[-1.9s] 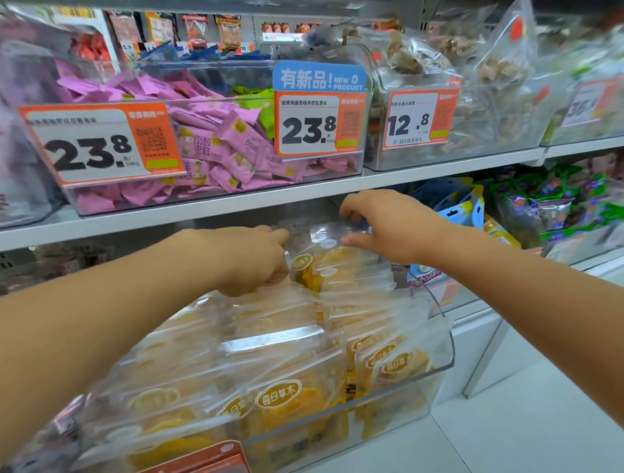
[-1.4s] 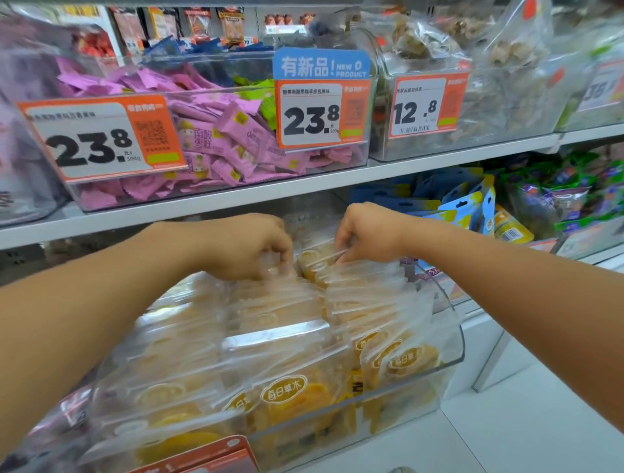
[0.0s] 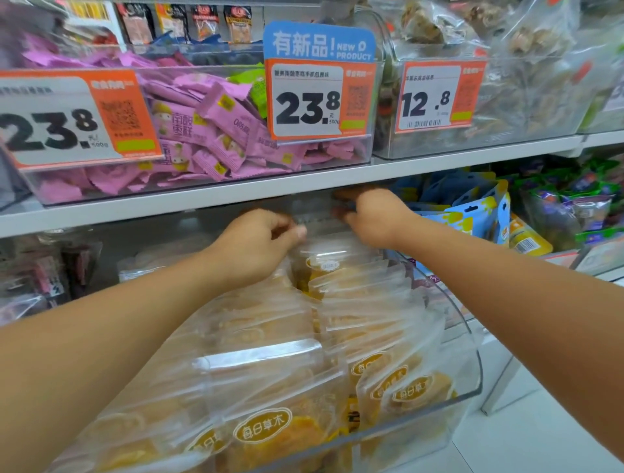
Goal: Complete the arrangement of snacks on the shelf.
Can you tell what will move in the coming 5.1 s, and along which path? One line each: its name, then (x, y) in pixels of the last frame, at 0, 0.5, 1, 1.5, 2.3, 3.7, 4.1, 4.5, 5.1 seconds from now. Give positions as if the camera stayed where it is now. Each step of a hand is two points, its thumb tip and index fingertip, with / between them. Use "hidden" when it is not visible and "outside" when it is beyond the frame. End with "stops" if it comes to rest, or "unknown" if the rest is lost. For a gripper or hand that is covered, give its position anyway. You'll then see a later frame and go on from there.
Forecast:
left hand: (304, 226)/(304, 244) (285, 233)/(292, 221) (289, 233)/(300, 229) (309, 254)/(295, 251) (319, 252)/(308, 251) (330, 324)/(325, 274) (242, 333)/(260, 288) outside outside
right hand: (332, 212)/(332, 201) (321, 224)/(320, 220) (340, 219)/(333, 220) (335, 240)/(333, 231) (351, 262)/(359, 260) (337, 367)/(346, 306) (250, 348)/(211, 309) outside outside

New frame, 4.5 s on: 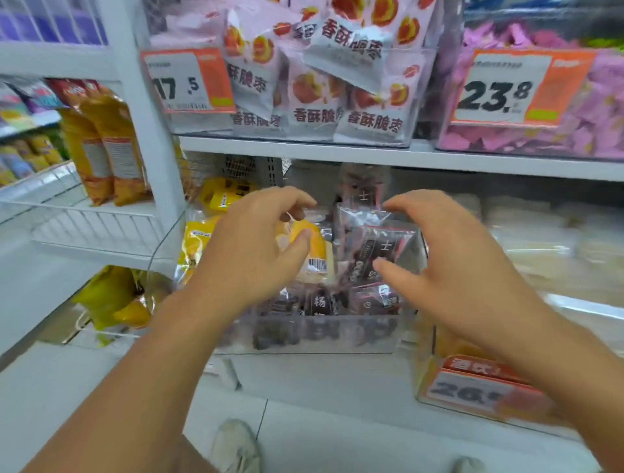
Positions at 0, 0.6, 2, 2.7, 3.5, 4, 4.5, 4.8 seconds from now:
yellow dried mango packet: (198, 246) (232, 251) (175, 215) (232, 206) (217, 241) (106, 227) (120, 236) (118, 216)
yellow dried mango packet: (310, 250) (303, 267) (276, 230) (292, 228) (267, 240) (126, 232) (142, 242) (139, 233)
yellow dried mango packet: (244, 226) (244, 226) (244, 226) hidden hidden (230, 231) (247, 229) (241, 226)
left hand: (306, 230)/(315, 204) (225, 282)/(208, 221) (113, 229)/(102, 197) (247, 255)/(245, 230) (193, 245)/(249, 226) (137, 203)/(107, 201) (147, 217)/(120, 215) (154, 204)/(115, 189)
right hand: (375, 265)/(380, 210) (250, 247)/(286, 211) (287, 207)/(269, 222) (296, 236)/(298, 227) (277, 231)/(278, 235) (235, 256)/(245, 199) (233, 252)/(237, 204) (259, 220)/(259, 219)

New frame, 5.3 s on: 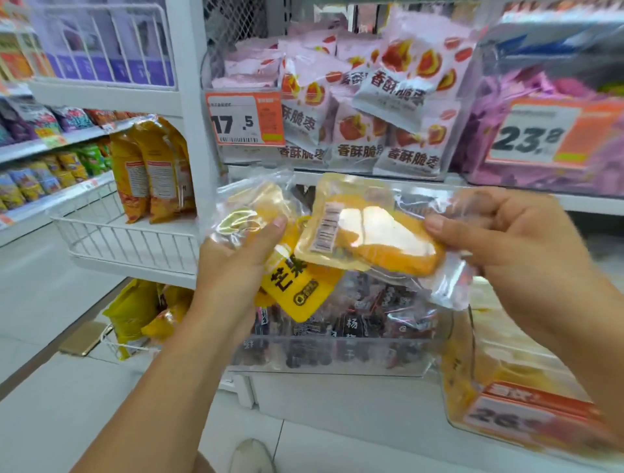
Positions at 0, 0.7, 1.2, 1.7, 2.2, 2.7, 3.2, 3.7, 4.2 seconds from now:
yellow dried mango packet: (255, 229) (447, 269) (617, 236) outside outside outside outside hidden hidden
yellow dried mango packet: (281, 256) (461, 291) outside outside outside outside outside hidden hidden
yellow dried mango packet: (385, 239) (538, 294) outside outside outside outside outside outside outside
left hand: (284, 219)/(272, 215) (483, 239)/(485, 230) outside outside outside outside outside outside outside
right hand: (426, 218)/(431, 216) (589, 219)/(563, 229) outside outside outside outside outside outside outside

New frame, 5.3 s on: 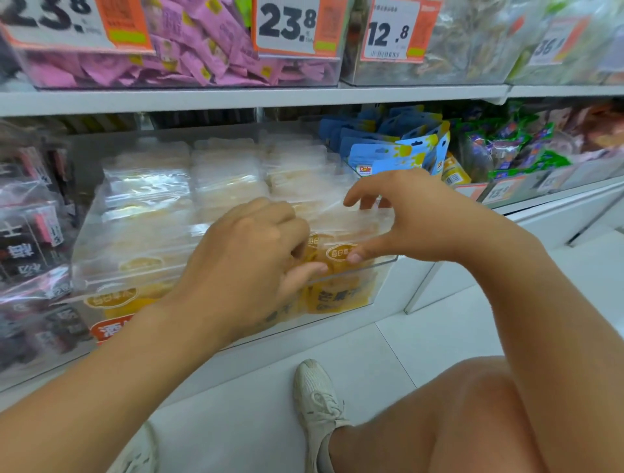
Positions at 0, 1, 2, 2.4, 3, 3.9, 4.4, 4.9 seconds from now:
yellow dried mango packet: (341, 271) (342, 267) (346, 259) (345, 267) (344, 269) (340, 262) stops
left hand: (325, 261)/(296, 256) (330, 213)/(301, 239) (319, 260)/(313, 183) (312, 258)/(299, 202) (314, 208)/(318, 203) (302, 202)/(292, 206) (281, 198)/(282, 209) (285, 192)/(287, 201)
right hand: (342, 261)/(341, 208) (353, 210)/(350, 226) (346, 198)/(348, 207) (340, 222)/(341, 223) (358, 228)/(336, 233) (331, 198)/(335, 200) (337, 213)/(332, 212) (340, 205)/(338, 215)

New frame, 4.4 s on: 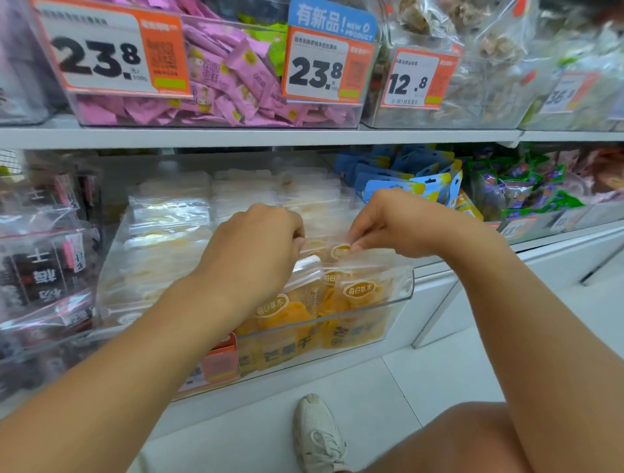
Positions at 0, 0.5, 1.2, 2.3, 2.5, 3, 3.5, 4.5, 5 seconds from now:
yellow dried mango packet: hidden hidden hidden hidden hidden hidden hidden (341, 269) (373, 238)
left hand: (300, 233)/(299, 244) (303, 227)/(304, 235) (358, 247)/(336, 241) (298, 291)/(318, 267) (301, 293)/(334, 256) (303, 296)/(324, 248) (299, 309)/(311, 250) (306, 308)/(315, 249) (305, 307)/(320, 246)
right hand: (353, 249)/(348, 247) (356, 241)/(354, 251) (363, 248)/(373, 244) (371, 255)/(378, 240) (398, 242)/(366, 246) (375, 261)/(358, 266) (309, 265)/(308, 259) (356, 253)/(347, 253) (402, 200)/(391, 198)

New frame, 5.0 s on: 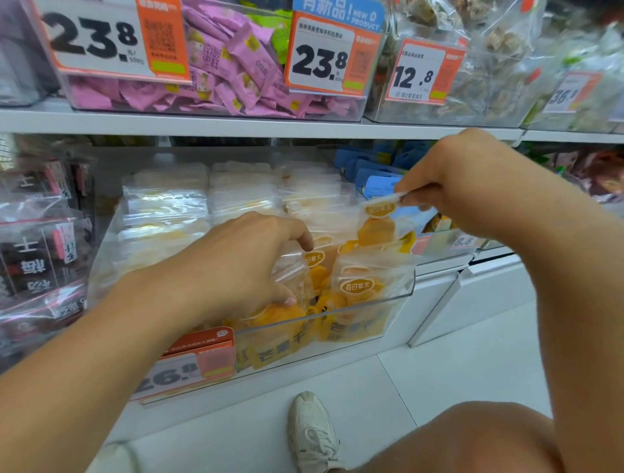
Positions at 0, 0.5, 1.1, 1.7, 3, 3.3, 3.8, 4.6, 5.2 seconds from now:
yellow dried mango packet: (375, 234) (353, 256) (352, 267) (352, 267) hidden hidden hidden hidden hidden
left hand: (304, 303)/(321, 241) (309, 304)/(318, 244) (332, 242)/(306, 256) (318, 238)/(322, 239) (334, 213)/(341, 211) (327, 225)/(328, 229) (337, 236)/(307, 229) (322, 237)/(302, 191) (304, 241)/(293, 190)
right hand: (406, 195)/(395, 193) (376, 233)/(364, 231) (361, 225)/(360, 225) (355, 234)/(352, 232) (340, 228)/(371, 245) (345, 216)/(362, 201) (336, 234)/(339, 241) (358, 208)/(355, 209) (293, 270)/(298, 255)

